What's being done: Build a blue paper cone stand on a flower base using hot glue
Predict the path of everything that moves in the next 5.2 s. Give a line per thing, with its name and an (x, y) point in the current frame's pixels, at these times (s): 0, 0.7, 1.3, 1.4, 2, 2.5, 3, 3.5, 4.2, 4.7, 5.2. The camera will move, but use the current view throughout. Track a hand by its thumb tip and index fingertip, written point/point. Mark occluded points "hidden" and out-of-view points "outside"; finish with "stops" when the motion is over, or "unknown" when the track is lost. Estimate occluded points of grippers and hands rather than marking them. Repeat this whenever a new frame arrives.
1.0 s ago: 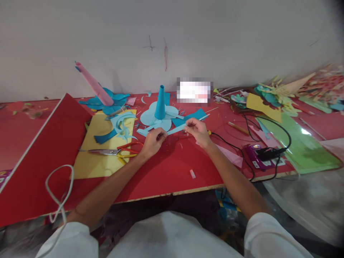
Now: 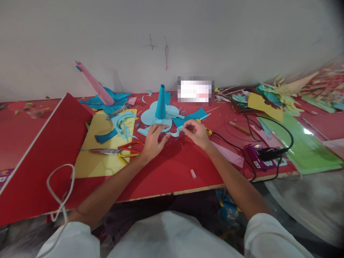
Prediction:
light blue paper strip: (175, 133) (173, 135) (171, 136) (171, 136) (171, 137) (166, 142) (166, 142) (168, 143) (172, 139) stops
left hand: (169, 134)/(169, 128) (171, 137)/(172, 135) (170, 135)/(170, 137) (170, 135)/(170, 138) (171, 136)/(169, 139) (169, 135)/(168, 137) (169, 136)/(168, 138) (171, 138)/(170, 139) stops
right hand: (182, 128)/(185, 129) (176, 136)/(175, 138) (171, 137)/(174, 138) (172, 137)/(174, 139) (172, 138)/(174, 140) (173, 136)/(175, 140) (172, 137)/(174, 139) (174, 137)/(174, 140) stops

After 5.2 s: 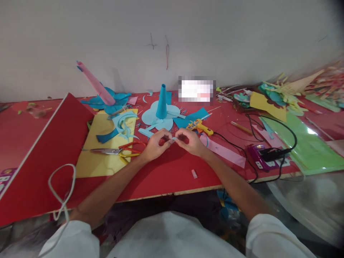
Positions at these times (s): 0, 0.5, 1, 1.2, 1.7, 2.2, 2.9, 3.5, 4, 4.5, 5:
light blue paper strip: (173, 140) (173, 140) (173, 140) (173, 140) (173, 140) (176, 145) (179, 146) (176, 142) stops

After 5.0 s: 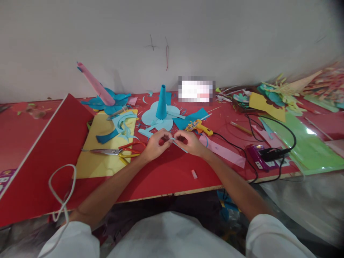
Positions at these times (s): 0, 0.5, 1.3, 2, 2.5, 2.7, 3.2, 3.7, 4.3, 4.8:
light blue paper strip: (177, 144) (178, 144) (173, 141) (172, 140) (172, 140) (172, 140) (173, 140) (175, 145) (154, 133) (151, 133)
left hand: (174, 140)/(171, 140) (173, 140)/(171, 140) (171, 138)/(170, 141) (174, 139)/(170, 140) (173, 139)/(170, 141) (173, 138)/(171, 140) (172, 138)/(171, 141) (175, 140)/(172, 138) (155, 126)/(155, 119) (146, 133)/(142, 128)
right hand: (174, 141)/(176, 142) (174, 140)/(176, 142) (173, 142)/(175, 143) (174, 139)/(175, 140) (174, 139)/(176, 141) (174, 139)/(176, 140) (173, 140)/(176, 141) (174, 139)/(175, 141) (182, 129)/(181, 130) (193, 122)/(190, 123)

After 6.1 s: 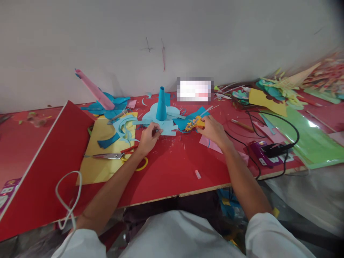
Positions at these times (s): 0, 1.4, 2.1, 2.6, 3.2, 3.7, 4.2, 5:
light blue paper strip: (167, 131) (172, 141) (171, 147) (171, 147) (171, 147) (171, 147) (171, 147) (176, 136)
light blue paper strip: (168, 126) (168, 130) (168, 130) (167, 128) (173, 128) (174, 129) (180, 139) (175, 140)
yellow hot glue gun: (197, 123) (198, 112) (190, 118) (187, 120) (197, 113) (195, 115) (194, 116) (197, 114)
wide teal paper strip: (191, 118) (188, 110) stops
left hand: (162, 130)/(158, 131) (164, 131)/(165, 136) (173, 144)/(178, 135) (165, 133)/(167, 126) (153, 126)/(153, 128) (160, 131)/(164, 130) (171, 143)/(173, 143) (167, 138)/(171, 139)
right hand: (198, 128)/(201, 123) (195, 118)/(200, 117) (187, 123)/(194, 122) (186, 126)/(191, 124) (193, 120)/(199, 119) (192, 121)/(199, 120) (190, 122)/(197, 121) (192, 119)/(199, 119)

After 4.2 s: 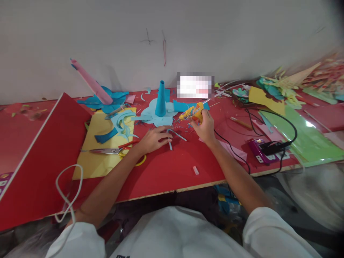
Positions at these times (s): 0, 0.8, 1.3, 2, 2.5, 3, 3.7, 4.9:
light blue paper strip: (170, 142) (175, 130) (171, 130) (173, 132) stops
light blue paper strip: (178, 135) (174, 136) (166, 123) (168, 124) (169, 125) (169, 125) (171, 130) hidden
yellow hot glue gun: (193, 112) (196, 110) (195, 111) (195, 112) (191, 117) (190, 118) (190, 119) (193, 117)
left hand: (170, 139)/(172, 140) (166, 134)/(169, 135) (163, 125)/(159, 130) (165, 127)/(160, 132) (164, 128)/(162, 134) (164, 129)/(162, 134) (165, 131)/(165, 132) (164, 134)/(164, 132)

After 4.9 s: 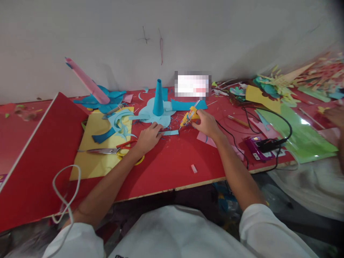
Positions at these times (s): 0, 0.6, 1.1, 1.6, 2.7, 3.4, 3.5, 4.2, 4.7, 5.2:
light blue paper strip: (171, 133) (170, 133) (173, 131) (173, 134) (173, 132) (170, 125) (171, 126) stops
yellow hot glue gun: (190, 116) (193, 122) (192, 122) (200, 122) stops
left hand: (162, 133)/(162, 131) (162, 133)/(162, 133) (162, 132)/(163, 133) (163, 133)/(164, 135) (163, 132)/(166, 133) (168, 130)/(164, 132) stops
right hand: (191, 121)/(194, 117) (196, 116)/(199, 122) (195, 114)/(189, 114) (174, 140)/(174, 132) (181, 127)/(182, 129) (184, 120)/(180, 133) (177, 126)/(176, 137) (175, 126)/(179, 134) (188, 116)/(186, 123) (180, 125)/(176, 127)

